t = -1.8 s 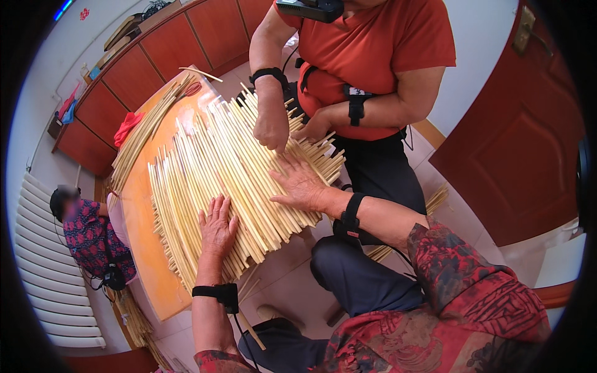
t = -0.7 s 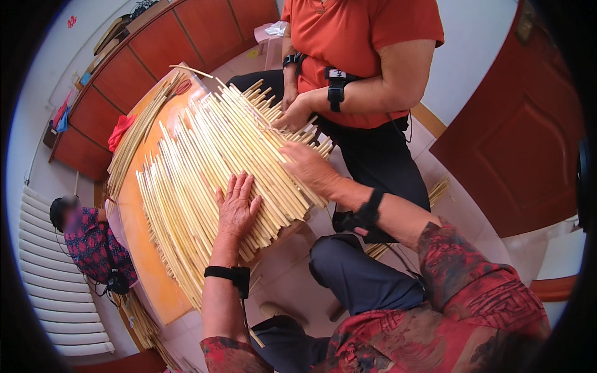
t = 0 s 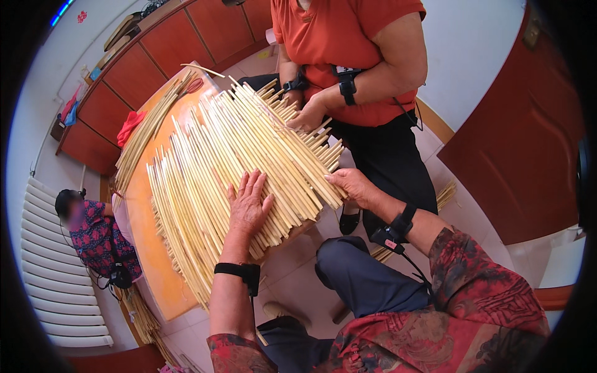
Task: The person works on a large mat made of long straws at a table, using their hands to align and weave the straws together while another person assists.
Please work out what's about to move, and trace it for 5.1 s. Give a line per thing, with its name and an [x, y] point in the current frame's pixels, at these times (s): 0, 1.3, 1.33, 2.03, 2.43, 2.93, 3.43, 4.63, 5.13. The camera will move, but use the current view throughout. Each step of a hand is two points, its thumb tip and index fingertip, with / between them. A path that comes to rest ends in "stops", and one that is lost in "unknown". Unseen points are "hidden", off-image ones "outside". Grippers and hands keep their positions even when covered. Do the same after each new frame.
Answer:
right hand: [326, 174]/[324, 183] [286, 192]/[285, 159] [282, 193]/[279, 160] stops

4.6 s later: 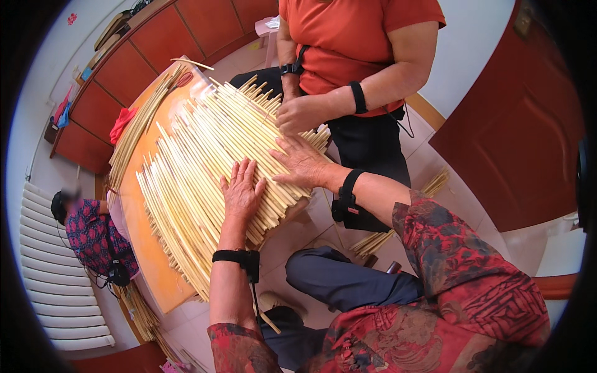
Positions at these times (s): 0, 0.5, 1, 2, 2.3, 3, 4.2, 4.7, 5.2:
right hand: [274, 178]/[272, 149] [274, 178]/[271, 150] [277, 178]/[273, 149] [277, 178]/[274, 148] [278, 178]/[275, 148] [284, 187]/[283, 157] [297, 192]/[294, 161] stops

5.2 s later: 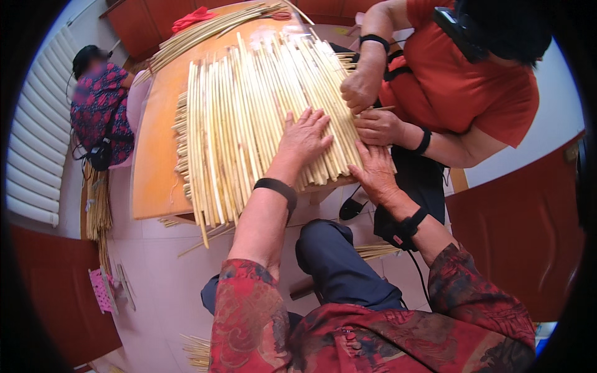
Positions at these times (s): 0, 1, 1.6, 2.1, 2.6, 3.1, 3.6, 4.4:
large straw mat: [277, 117] [272, 116] [282, 114] [278, 116] [262, 117] [261, 120] [261, 119] [266, 120]
right hand: [349, 168]/[359, 140] [349, 168]/[359, 141] [347, 169]/[358, 142] [349, 167]/[359, 139] [359, 162]/[366, 136] stops

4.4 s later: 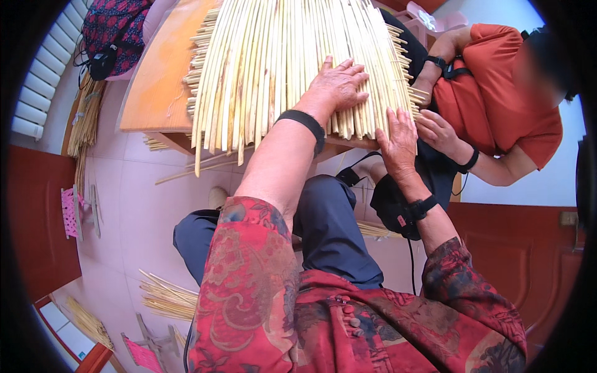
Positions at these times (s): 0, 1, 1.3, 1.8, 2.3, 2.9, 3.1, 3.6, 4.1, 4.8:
right hand: [377, 131]/[391, 109] [376, 132]/[391, 111] [375, 132]/[391, 110] [374, 136]/[389, 114] [372, 144]/[386, 119] stops

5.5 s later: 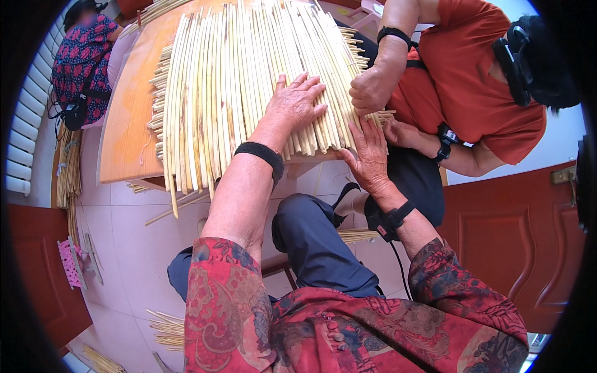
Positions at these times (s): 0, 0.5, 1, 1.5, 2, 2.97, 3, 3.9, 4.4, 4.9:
large straw mat: [260, 82] [264, 82] [269, 79] [270, 80] [272, 79] [273, 81] [272, 80] [254, 90] [258, 88] [258, 87]
right hand: [339, 151]/[351, 123] [361, 163]/[367, 140] [324, 135]/[336, 107] [318, 165]/[326, 134] [314, 150]/[328, 121] [313, 149]/[327, 119] [313, 149]/[327, 119] [322, 141]/[333, 113] stops

